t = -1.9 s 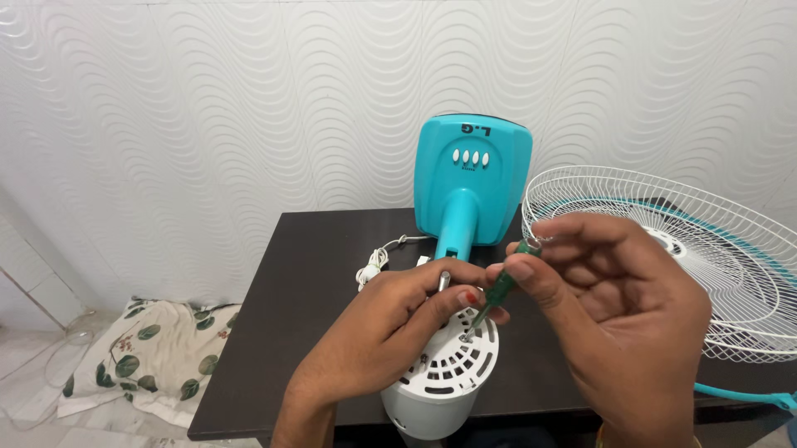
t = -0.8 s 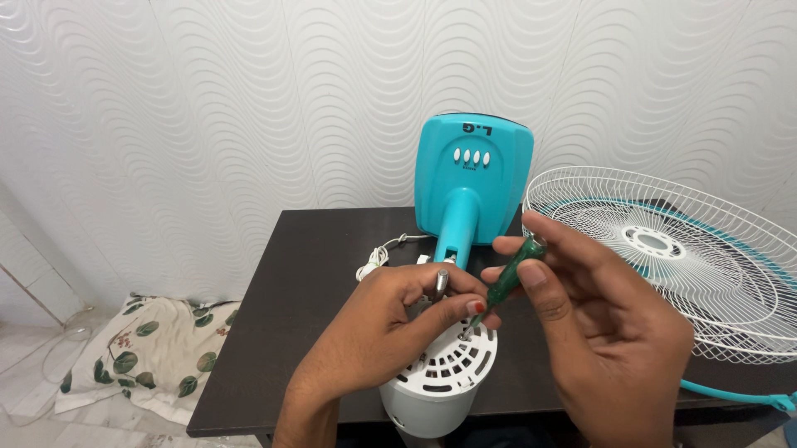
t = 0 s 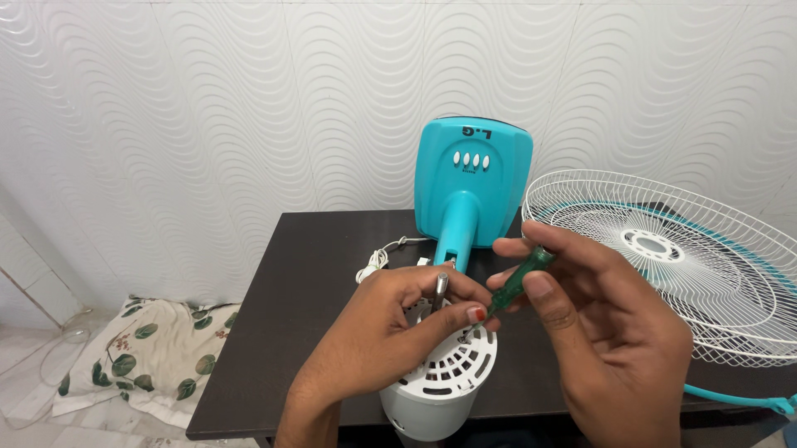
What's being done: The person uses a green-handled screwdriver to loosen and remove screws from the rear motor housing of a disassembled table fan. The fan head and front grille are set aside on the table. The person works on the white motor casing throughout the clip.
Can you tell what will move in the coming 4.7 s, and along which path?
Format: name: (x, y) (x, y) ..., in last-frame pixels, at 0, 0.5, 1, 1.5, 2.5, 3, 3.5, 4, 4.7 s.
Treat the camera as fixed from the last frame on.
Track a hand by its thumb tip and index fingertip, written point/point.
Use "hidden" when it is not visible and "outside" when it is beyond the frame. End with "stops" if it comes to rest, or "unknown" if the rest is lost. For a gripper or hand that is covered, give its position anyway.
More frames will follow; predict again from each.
green-handled screwdriver: (511, 290) (515, 296) (554, 268) (557, 344) (511, 284) (534, 279) (514, 282) stops
turquoise table fan body with white motor housing: (456, 244) (455, 244) (452, 242) (452, 243) (448, 240) (451, 227) (449, 240) stops
left hand: (477, 312)/(486, 311) (479, 320)/(486, 311) (473, 307)/(483, 298) (471, 291)/(485, 256) (455, 283)/(480, 247) (432, 242)/(486, 246) (453, 263)/(507, 267) (457, 272)/(501, 269) (447, 272)/(496, 280)
right hand: (535, 279)/(537, 230) (522, 286)/(540, 231) (605, 265)/(613, 221) (488, 355)/(493, 339) (493, 302)/(473, 270) (555, 272)/(571, 237) (536, 276)/(550, 248) (527, 277)/(539, 244) (532, 278)/(542, 244)

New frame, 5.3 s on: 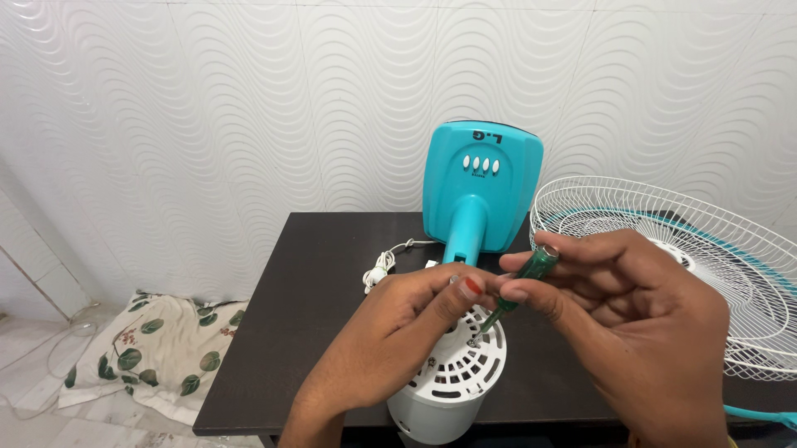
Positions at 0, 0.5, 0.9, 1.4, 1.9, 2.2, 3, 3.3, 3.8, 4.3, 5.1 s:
green-handled screwdriver: (517, 286) (509, 283) (517, 296) (516, 284) (511, 285) (514, 279) (525, 285) (569, 270) (528, 330) (517, 331) (518, 336)
left hand: (472, 279)/(499, 307) (487, 310)/(496, 309) (487, 316)/(496, 314) (489, 319)/(496, 317) (486, 322)/(499, 311) (482, 319)/(491, 321) (493, 332)/(495, 321) (484, 299)/(492, 294) (457, 268)/(489, 273) (459, 272)/(488, 277) (459, 274)/(488, 278)
right hand: (535, 284)/(545, 245) (523, 289)/(519, 238) (519, 292)/(531, 249) (520, 287)/(525, 237) (530, 277)/(527, 237) (504, 286)/(521, 235) (498, 301)/(496, 250) (608, 262)/(574, 229) (471, 354)/(499, 366) (473, 349)/(484, 354) (471, 352)/(489, 360)

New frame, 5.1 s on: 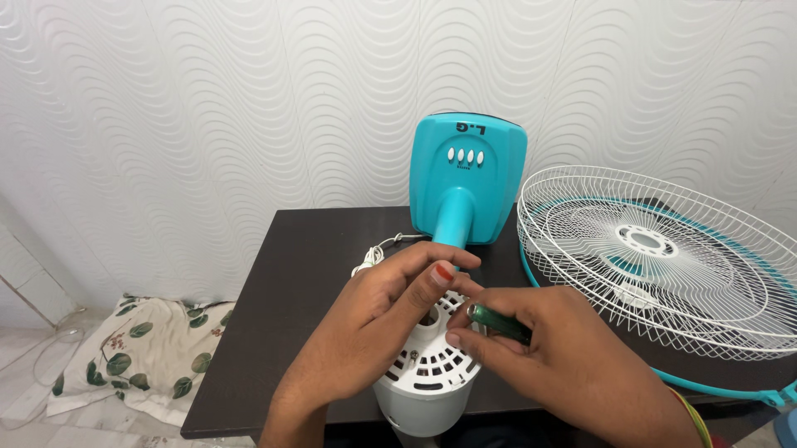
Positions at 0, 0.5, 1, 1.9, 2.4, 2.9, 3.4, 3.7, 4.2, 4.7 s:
green-handled screwdriver: (504, 325) (502, 321) (506, 304) (498, 279) (495, 271) (502, 277) (513, 308) (513, 307) (500, 285) (518, 284)
left hand: (442, 265)/(472, 269) (445, 266)/(473, 270) (446, 271)/(472, 271) (464, 296)/(477, 296) (464, 296)/(478, 300) (469, 308)/(477, 309) (466, 314)/(477, 284) (468, 312)/(480, 295) (466, 309)/(476, 304) (463, 292)/(479, 289)
right hand: (458, 343)/(476, 350) (447, 343)/(456, 320) (462, 318)/(448, 300) (507, 279)/(507, 242) (505, 273)/(521, 207) (495, 277)/(518, 233) (502, 239)/(506, 226) (539, 300)/(550, 219) (503, 282)/(519, 253) (526, 256)/(561, 225)

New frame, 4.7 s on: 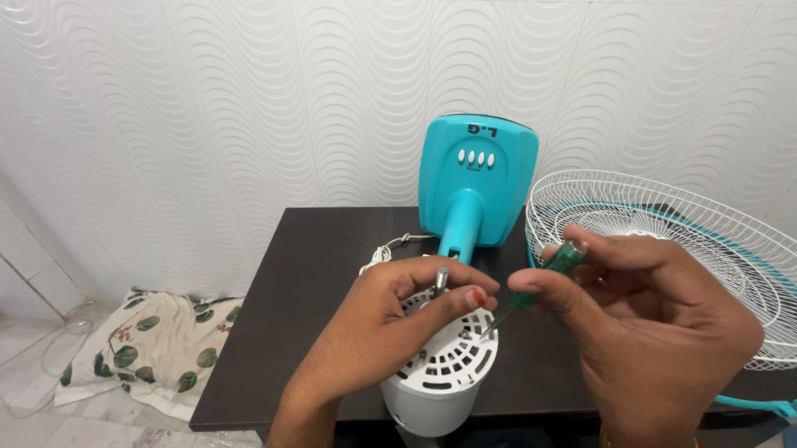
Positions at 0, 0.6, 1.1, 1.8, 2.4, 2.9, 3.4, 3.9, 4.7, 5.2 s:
green-handled screwdriver: (533, 287) (512, 285) (506, 274) (648, 265) (538, 336) (524, 330) (535, 335) (522, 332) (533, 324) (533, 274)
left hand: (477, 294)/(493, 291) (476, 297)/(489, 302) (480, 311)/(482, 314) (459, 272)/(490, 286) (446, 263)/(482, 278) (451, 269)/(484, 279) (451, 272)/(484, 281) (453, 274)/(483, 281) (452, 276)/(481, 283) (468, 288)/(487, 291)
right hand: (542, 260)/(579, 230) (515, 267)/(550, 235) (515, 261)/(543, 231) (602, 251)/(608, 220) (465, 349)/(472, 336) (464, 346)/(474, 339) (483, 343)/(462, 322) (471, 349)/(465, 339) (483, 343)/(473, 312) (553, 261)/(560, 238)

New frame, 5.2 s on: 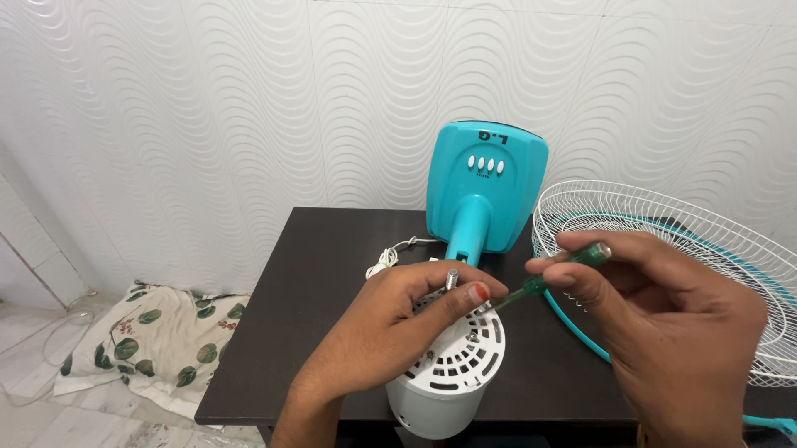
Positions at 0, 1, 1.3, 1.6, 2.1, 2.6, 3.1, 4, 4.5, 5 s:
green-handled screwdriver: (543, 281) (516, 290) (510, 288) (511, 285) (509, 285) (558, 272) (570, 304) (531, 345) (528, 339) (622, 356)
left hand: (478, 292)/(497, 296) (481, 310)/(491, 309) (481, 319)/(491, 315) (488, 321)/(496, 314) (479, 336)/(496, 295) (473, 345)/(502, 278) (478, 347)/(492, 298) (474, 293)/(488, 280) (469, 294)/(485, 283) (462, 288)/(481, 285)
right hand: (563, 268)/(570, 246) (530, 285)/(535, 234) (532, 283)/(536, 230) (513, 289)/(524, 229) (535, 277)/(533, 228) (583, 259)/(580, 211) (526, 298)/(524, 274) (479, 356)/(479, 347) (481, 346)/(485, 336) (580, 356)/(583, 344)

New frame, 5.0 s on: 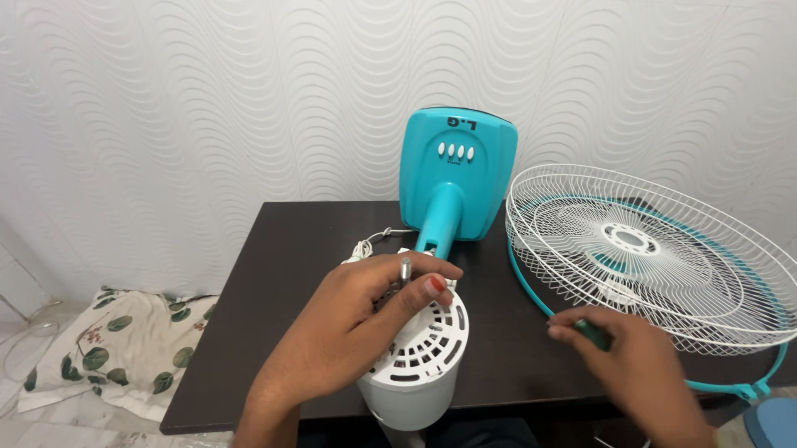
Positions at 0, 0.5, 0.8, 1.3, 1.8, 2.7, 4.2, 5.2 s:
green-handled screwdriver: (595, 336) (564, 337) (565, 336) (569, 339) (594, 329) (498, 355) (504, 297) (592, 270)
turquoise table fan body with white motor housing: (436, 235) (439, 239) (443, 239) (449, 241) (459, 240) (436, 249) (386, 249) (382, 243)
left hand: (433, 279)/(454, 275) (433, 284)/(452, 282) (431, 286)/(448, 287) (431, 286)/(452, 284) (425, 270)/(451, 268) (435, 415)/(410, 318) (501, 382)/(420, 317) (423, 303)/(415, 263)
right hand: (556, 339)/(559, 327) (531, 332)/(538, 327) (531, 331)/(537, 328) (540, 339)/(546, 324) (564, 334)/(565, 307) (444, 402)/(476, 351) (502, 388)/(478, 302) (599, 263)/(604, 226)

